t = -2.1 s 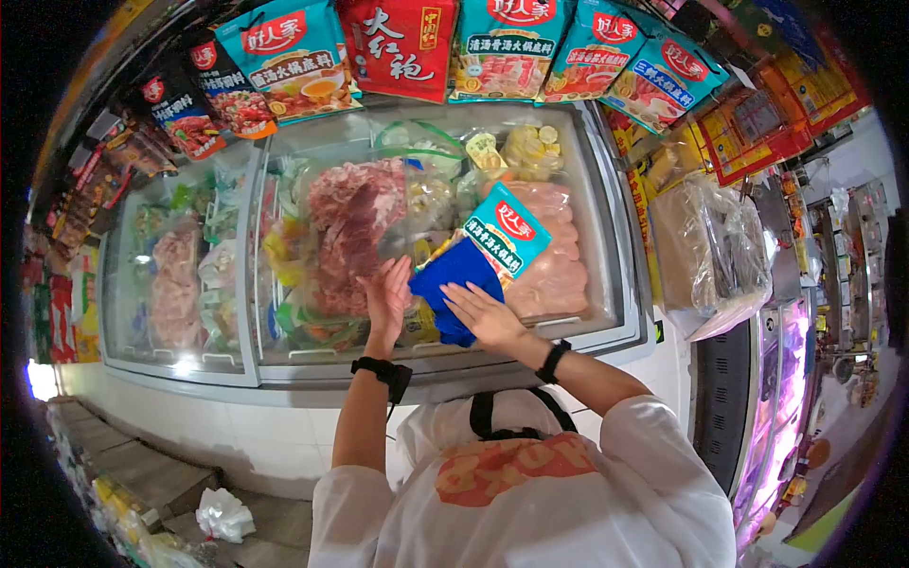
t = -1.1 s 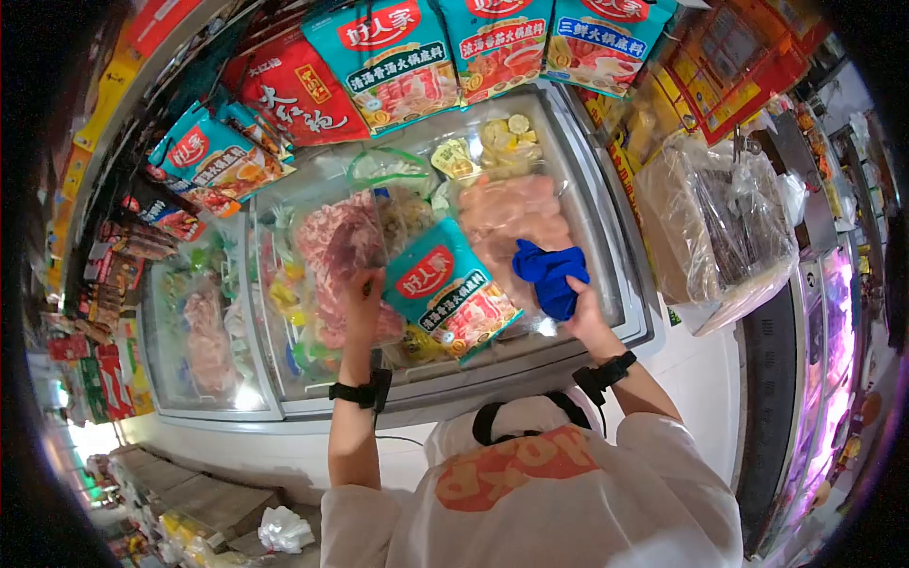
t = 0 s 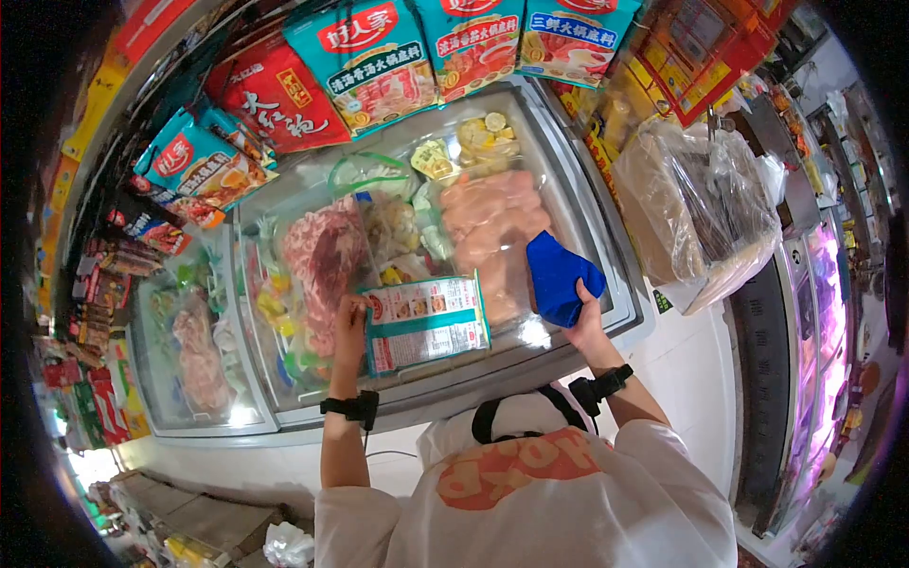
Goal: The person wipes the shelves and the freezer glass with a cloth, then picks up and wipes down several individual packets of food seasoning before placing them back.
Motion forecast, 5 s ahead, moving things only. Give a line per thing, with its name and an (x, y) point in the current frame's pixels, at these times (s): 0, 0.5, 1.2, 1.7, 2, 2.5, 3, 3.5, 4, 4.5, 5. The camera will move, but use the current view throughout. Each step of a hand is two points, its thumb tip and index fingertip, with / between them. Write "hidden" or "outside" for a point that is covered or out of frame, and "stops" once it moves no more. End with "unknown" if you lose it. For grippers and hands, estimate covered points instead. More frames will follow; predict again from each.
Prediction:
blue cleaning cloth: (562, 278) (421, 308) (388, 364) (468, 351) (395, 339) (447, 291) (426, 266) (409, 290) (481, 292) (491, 333) (489, 348)
left hand: (364, 306)/(369, 305) (359, 331)/(357, 317) (340, 330)/(354, 318) (358, 329)/(355, 316) (352, 328)/(355, 317) (347, 328)/(354, 318) (350, 326)/(353, 315) (349, 327)/(350, 315) (352, 330)/(351, 319) (362, 342)/(356, 324) (369, 348)/(365, 335)
right hand: (581, 276)/(559, 273) (428, 345)/(404, 311) (412, 383)/(384, 371) (494, 383)/(462, 364) (427, 364)/(385, 349) (482, 312)/(453, 289) (431, 306)/(428, 276) (434, 322)/(415, 291) (474, 325)/(482, 315) (490, 334)/(488, 336) (505, 327)/(485, 328)

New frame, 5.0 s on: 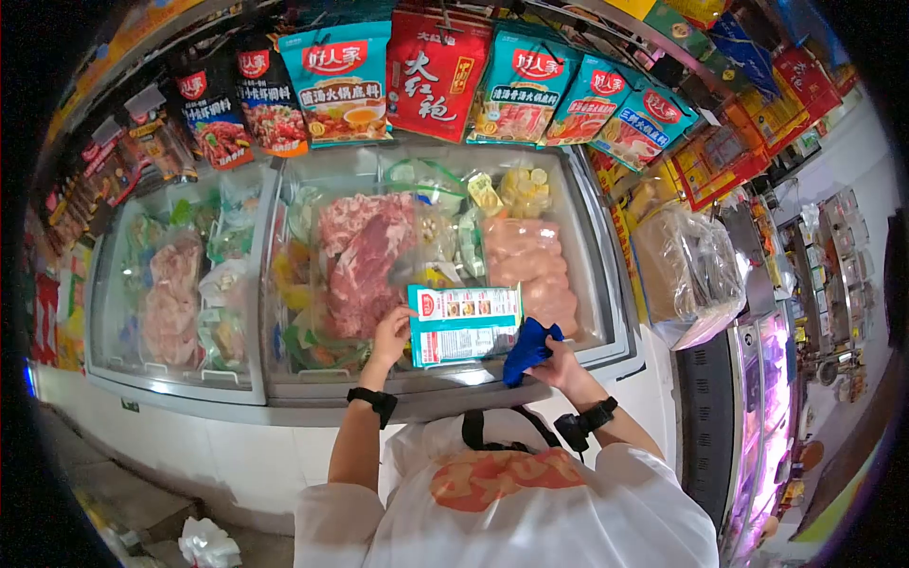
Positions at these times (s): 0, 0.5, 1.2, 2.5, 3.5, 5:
blue cleaning cloth: (530, 349) (519, 355) (580, 314) (593, 334) (599, 336) (601, 332)
teal hotpot seasoning packet: (464, 324) (462, 326) (459, 324) (378, 308) (367, 266) (367, 266)
teal hotpot seasoning packet: (524, 92) (524, 92) (524, 92) (524, 92) (524, 92) (546, 269)
left hand: (411, 332)/(415, 316) (413, 330)/(416, 316) (408, 325)/(416, 315) (350, 281)/(358, 279) (464, 180)/(450, 157) (488, 263)/(478, 263)
right hand: (548, 332)/(529, 331) (528, 348)/(513, 345) (603, 314)/(582, 309) (620, 331)/(598, 329) (628, 338)/(610, 336) (627, 336)/(607, 334)

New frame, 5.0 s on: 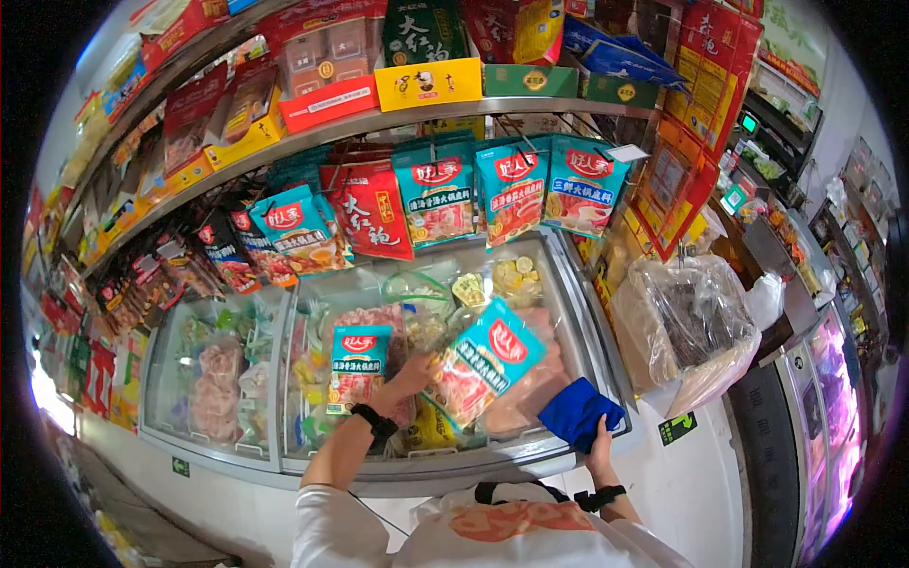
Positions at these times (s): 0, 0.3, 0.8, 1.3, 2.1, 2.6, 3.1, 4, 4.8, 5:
blue cleaning cloth: (579, 413) (586, 401) (514, 362) (554, 370) (516, 346) (540, 383) (499, 401) (420, 391) (502, 351) (462, 367)
teal hotpot seasoning packet: (484, 364) (479, 390) (465, 390) (475, 392) (470, 395) (474, 397) (471, 398) (470, 395) (476, 402) (476, 399)
left hand: (440, 363)/(435, 363) (436, 378)/(431, 369) (424, 420)/(417, 414) (431, 420)/(424, 422) stops
right hand: (606, 413)/(590, 414) (608, 395)/(594, 394) (504, 385)/(500, 357) (545, 388)/(541, 368) (513, 370)/(498, 347) (548, 412)/(528, 388) (509, 430)/(482, 411) (434, 416)/(414, 398) (493, 365)/(489, 351) (453, 384)/(451, 370)

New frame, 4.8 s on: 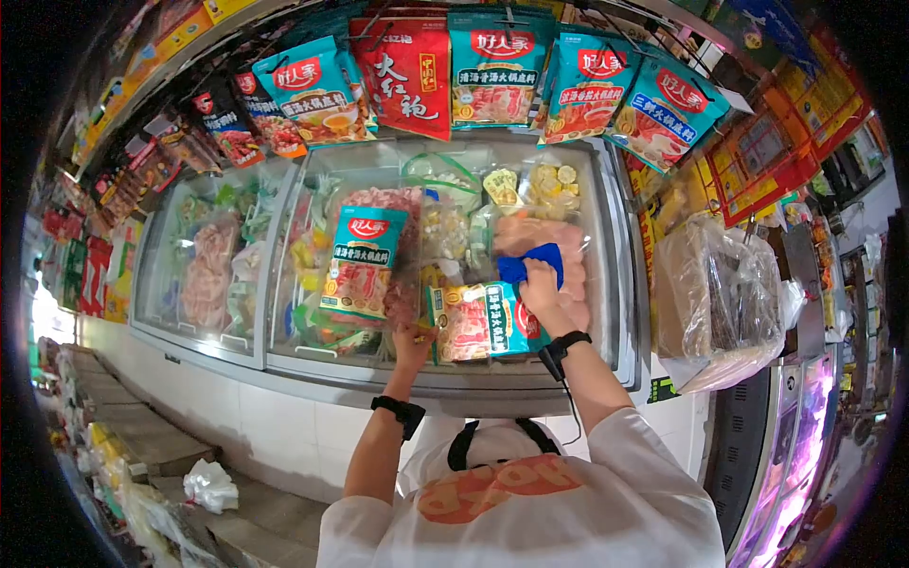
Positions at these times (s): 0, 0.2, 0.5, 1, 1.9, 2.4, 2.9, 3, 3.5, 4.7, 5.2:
blue cleaning cloth: (531, 267) (482, 276) (467, 276) (461, 329) (520, 364) (474, 371) (592, 336) (609, 329) (577, 329) (606, 340) (605, 340)
teal hotpot seasoning packet: (491, 319) (491, 317) (492, 318) (489, 315) (488, 318) (490, 319) (489, 311) (486, 312) (486, 309) (521, 343) (539, 279)
left hand: (437, 332)/(428, 337) (435, 330)/(426, 335) (432, 331)/(425, 335) (418, 335)/(421, 327) (428, 329)/(423, 334) (431, 332)/(425, 339) (429, 332)/(424, 339) (423, 330)/(418, 332) (431, 300)/(422, 290) (495, 341)/(489, 313) (498, 312)/(505, 292)
right hand: (518, 280)/(516, 264) (469, 293)/(469, 276) (457, 302)/(451, 278) (468, 369)/(445, 347) (530, 393)/(509, 376) (483, 387)/(468, 374) (584, 361)/(581, 339) (591, 357)/(595, 331) (561, 355)/(567, 324) (590, 373)/(595, 341) (590, 371)/(596, 340)

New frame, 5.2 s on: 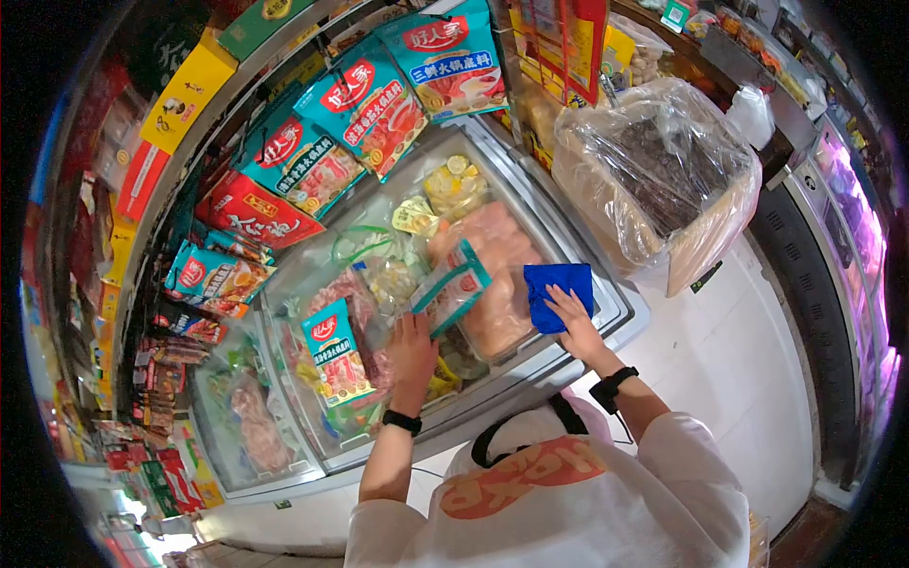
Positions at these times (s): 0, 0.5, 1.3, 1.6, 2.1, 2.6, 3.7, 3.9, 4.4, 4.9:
blue cleaning cloth: (558, 295) (511, 303) (449, 347) (430, 353) (429, 359) (406, 331) (451, 304) (479, 261) (455, 302) (464, 327)
teal hotpot seasoning packet: (449, 291) (453, 317) (460, 314) (462, 315) (459, 317) (460, 318) (457, 320) (457, 324) (464, 315) (462, 314)
left hand: (434, 340)/(423, 323) (432, 365)/(419, 359) (423, 368)/(427, 364) stops
right hand: (563, 333)/(547, 302) (522, 341)/(497, 313) (470, 372)/(434, 352) (447, 381)/(413, 363) (437, 382)/(428, 372) (417, 345)/(399, 337) (468, 325)/(437, 305) (479, 288)/(460, 263) (468, 334)/(449, 318) (481, 357)/(463, 345)

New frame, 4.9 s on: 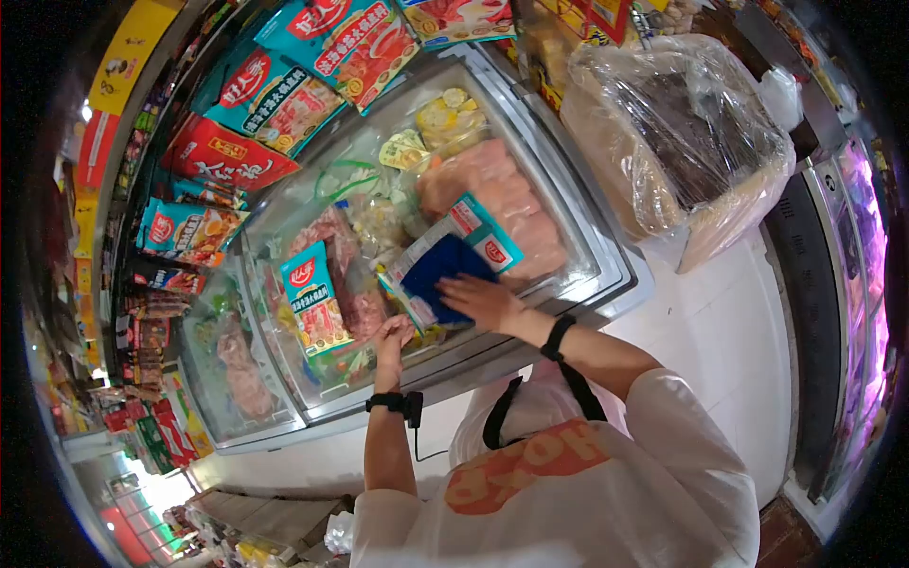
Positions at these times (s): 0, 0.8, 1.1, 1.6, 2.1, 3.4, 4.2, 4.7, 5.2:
blue cleaning cloth: (449, 278) (579, 260) stops
teal hotpot seasoning packet: (449, 261) (451, 261) (443, 263) (384, 268) (390, 335) (380, 270) stops
teal hotpot seasoning packet: (270, 99) (270, 99) (270, 99) (270, 99) (270, 99) (270, 99) (263, 117) (218, 178) (221, 202)
left hand: (405, 326)/(403, 317) (473, 307)/(470, 289) (514, 270)/(513, 261) (419, 306)/(414, 300) (329, 350)/(322, 350) (284, 201)/(288, 186) (293, 173)/(302, 166) (250, 250)/(268, 239) (246, 283)/(265, 264)
right hand: (465, 313)/(446, 299) (589, 302)/(572, 273) unknown

